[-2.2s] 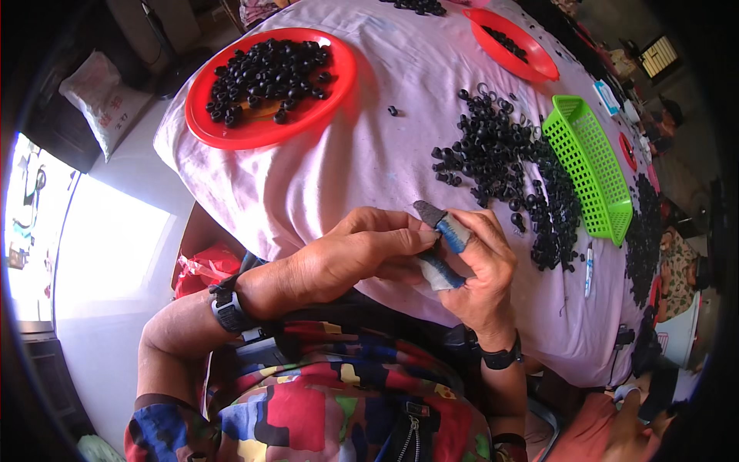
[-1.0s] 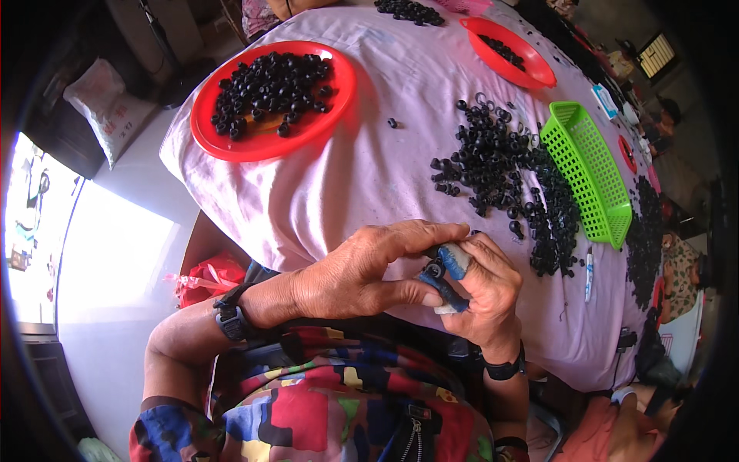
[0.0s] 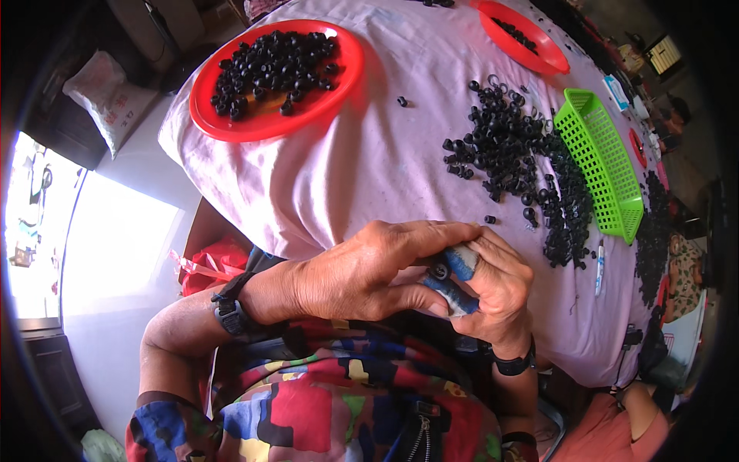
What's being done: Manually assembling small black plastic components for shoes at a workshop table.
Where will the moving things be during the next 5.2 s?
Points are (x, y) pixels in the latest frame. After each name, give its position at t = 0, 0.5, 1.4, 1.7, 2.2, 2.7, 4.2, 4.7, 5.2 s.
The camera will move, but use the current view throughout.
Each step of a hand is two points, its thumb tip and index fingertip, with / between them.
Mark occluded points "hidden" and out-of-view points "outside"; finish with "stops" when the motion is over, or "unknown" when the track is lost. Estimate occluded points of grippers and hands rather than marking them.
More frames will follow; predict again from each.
small black plastic component: (440, 271) (434, 275) (446, 240) (443, 244) (434, 250) (437, 237) (438, 264) (437, 274) (458, 254)
left hand: (440, 321)/(475, 226) (437, 320)/(473, 229) (441, 253)/(441, 257) (436, 253)/(436, 261) (436, 266)/(428, 255) (428, 249)/(426, 249) (434, 303)/(470, 220) (434, 315)/(473, 230) (438, 262)/(436, 191)
right hand: (430, 281)/(430, 249) (430, 289)/(429, 254) (450, 254)/(452, 215) (460, 261)/(449, 224) (451, 257)/(455, 247) (447, 253)/(450, 227) (437, 281)/(444, 241) (443, 296)/(436, 255) (459, 267)/(466, 234)

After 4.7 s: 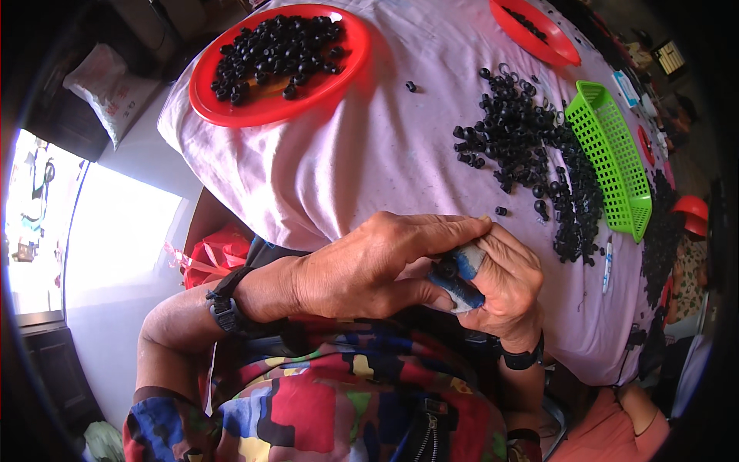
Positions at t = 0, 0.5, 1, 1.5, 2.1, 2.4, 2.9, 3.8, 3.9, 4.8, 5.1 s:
small black plastic component: (447, 267) (470, 246) (464, 226) hidden hidden hidden hidden hidden hidden hidden hidden
left hand: (444, 310)/(487, 221) (449, 254)/(447, 180) (452, 231)/(454, 238) (380, 77)/(399, 79) (456, 152)/(466, 145) (464, 178)/(480, 168) (488, 173)/(485, 161) (452, 212)/(467, 228) (452, 213)/(465, 229) (475, 216)/(467, 234) (468, 160)/(470, 140)
right hand: (452, 291)/(447, 247) (471, 261)/(478, 226) (459, 242)/(477, 203) (508, 200)/(516, 193) (526, 212)/(531, 213) (521, 216)/(530, 222) (501, 223)/(520, 205) (480, 234)/(483, 211) (479, 237)/(482, 215) (485, 237)/(488, 213) (512, 216)/(522, 202)

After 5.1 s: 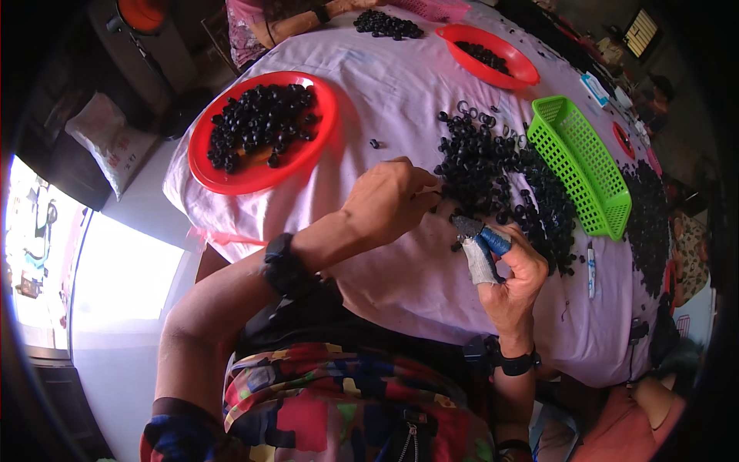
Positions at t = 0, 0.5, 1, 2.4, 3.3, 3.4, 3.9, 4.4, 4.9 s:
small black plastic component: hidden (437, 204) (446, 244) (423, 248) (435, 257) (432, 258) (431, 267) (429, 266) (423, 264)
left hand: (431, 201)/(432, 182) (431, 214)/(431, 194) (440, 256)/(445, 243) (414, 251)/(428, 245) (421, 261)/(429, 272) (425, 259)/(427, 274) (420, 263)/(427, 274) (421, 265)/(428, 282) (416, 267)/(432, 259)
right hand: (471, 245)/(477, 232) (477, 242)/(479, 228) (463, 250)/(469, 231) (475, 252)/(473, 234) (446, 265)/(450, 241) (443, 270)/(442, 245) (447, 271)/(447, 253) (445, 277)/(442, 257) (447, 273)/(449, 254)

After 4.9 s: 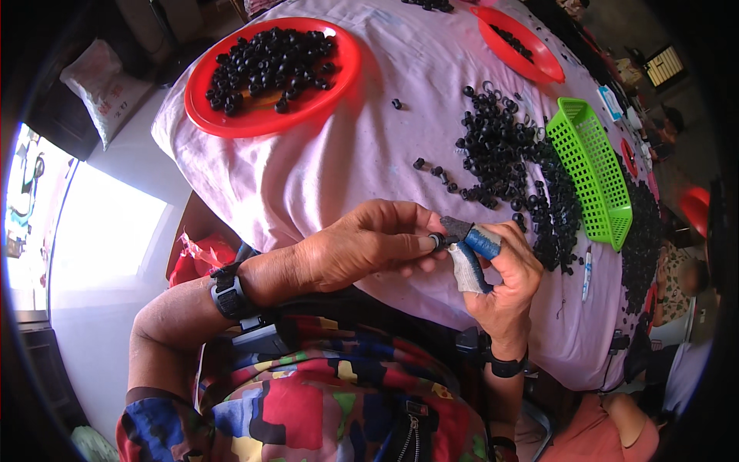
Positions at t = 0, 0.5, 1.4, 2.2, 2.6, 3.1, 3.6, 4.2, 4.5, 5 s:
small black plastic component: (438, 240) (437, 240) (437, 240) (438, 239) (442, 240) (448, 236) (452, 247) (450, 246) (450, 252) (445, 250)
left hand: (432, 242)/(446, 236) (435, 242)/(441, 236) (433, 250)/(432, 240) (431, 244)/(431, 240) (443, 240)/(439, 242) (447, 240)/(444, 250) (447, 242)/(450, 254) (442, 254)/(443, 262) (442, 263)/(444, 265) (442, 262)/(444, 251)
right hand: (461, 253)/(467, 233) (465, 250)/(473, 232) (455, 255)/(461, 235) (447, 253)/(452, 242) (444, 259)/(453, 231) (441, 256)/(457, 224) (447, 255)/(458, 217) (454, 265)/(457, 231) (464, 263)/(465, 238) (465, 262)/(468, 238)

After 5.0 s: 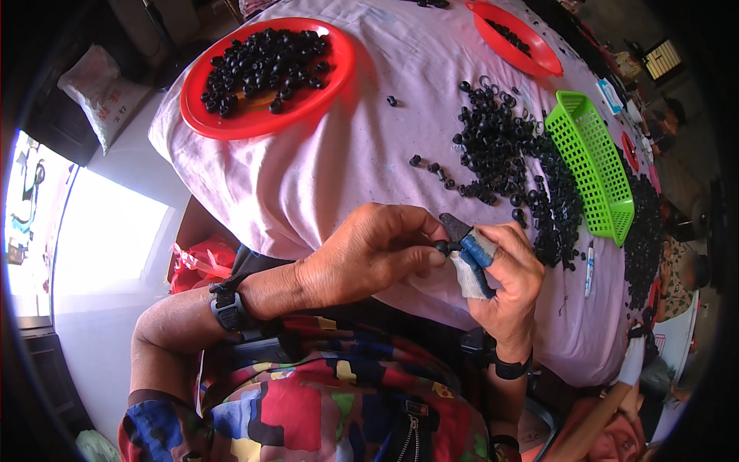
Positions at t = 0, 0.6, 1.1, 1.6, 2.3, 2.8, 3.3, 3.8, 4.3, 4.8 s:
small black plastic component: (443, 247) (439, 246) (441, 249) (443, 240) (451, 242) (448, 239) (452, 248) (450, 246) (450, 258) (444, 270)
left hand: (440, 260)/(443, 249) (436, 259)/(439, 247) (424, 261)/(428, 240) (434, 251)/(433, 241) (443, 244)/(443, 246) (450, 235)/(450, 251) (444, 254)/(447, 268) (443, 254)/(435, 273) (445, 301)/(481, 215) (443, 315)/(480, 230)
right hand: (464, 259)/(467, 236) (464, 261)/(467, 239) (452, 258)/(459, 243) (448, 262)/(456, 239) (449, 256)/(461, 232) (445, 253)/(449, 214) (453, 255)/(455, 219) (448, 255)/(456, 223) (441, 266)/(450, 237) (434, 290)/(445, 252)

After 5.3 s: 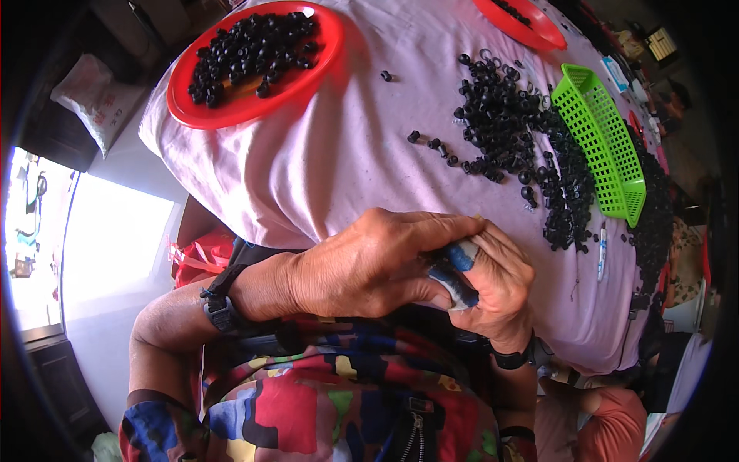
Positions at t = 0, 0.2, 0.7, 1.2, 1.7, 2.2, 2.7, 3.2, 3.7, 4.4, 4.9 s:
small black plastic component: (441, 261) (448, 259) (457, 239) (455, 240) hidden hidden hidden hidden hidden hidden hidden
small black plastic component: hidden hidden hidden hidden hidden hidden hidden hidden (484, 175) (460, 217) (470, 234)
bunch of black plastic components: hidden hidden hidden hidden hidden hidden (488, 143) (459, 137) (416, 126) stops
left hand: (441, 310)/(476, 218) (452, 304)/(476, 210) (451, 229)/(457, 244) (446, 230)/(453, 243) (269, 35)/(301, 33) (441, 150)/(462, 144) (465, 139)/(480, 128) (439, 137)/(444, 127) (472, 171)/(468, 166) (455, 215)/(459, 193) (459, 227)/(455, 215)
right hand: (442, 286)/(442, 239) (445, 275)/(454, 230) (460, 238)/(467, 206) (450, 242)/(462, 206) (486, 212)/(490, 197) (510, 214)/(516, 193) (525, 206)/(531, 193) (511, 210)/(515, 206) (489, 223)/(513, 194) (465, 233)/(472, 208) (471, 235)/(474, 212)

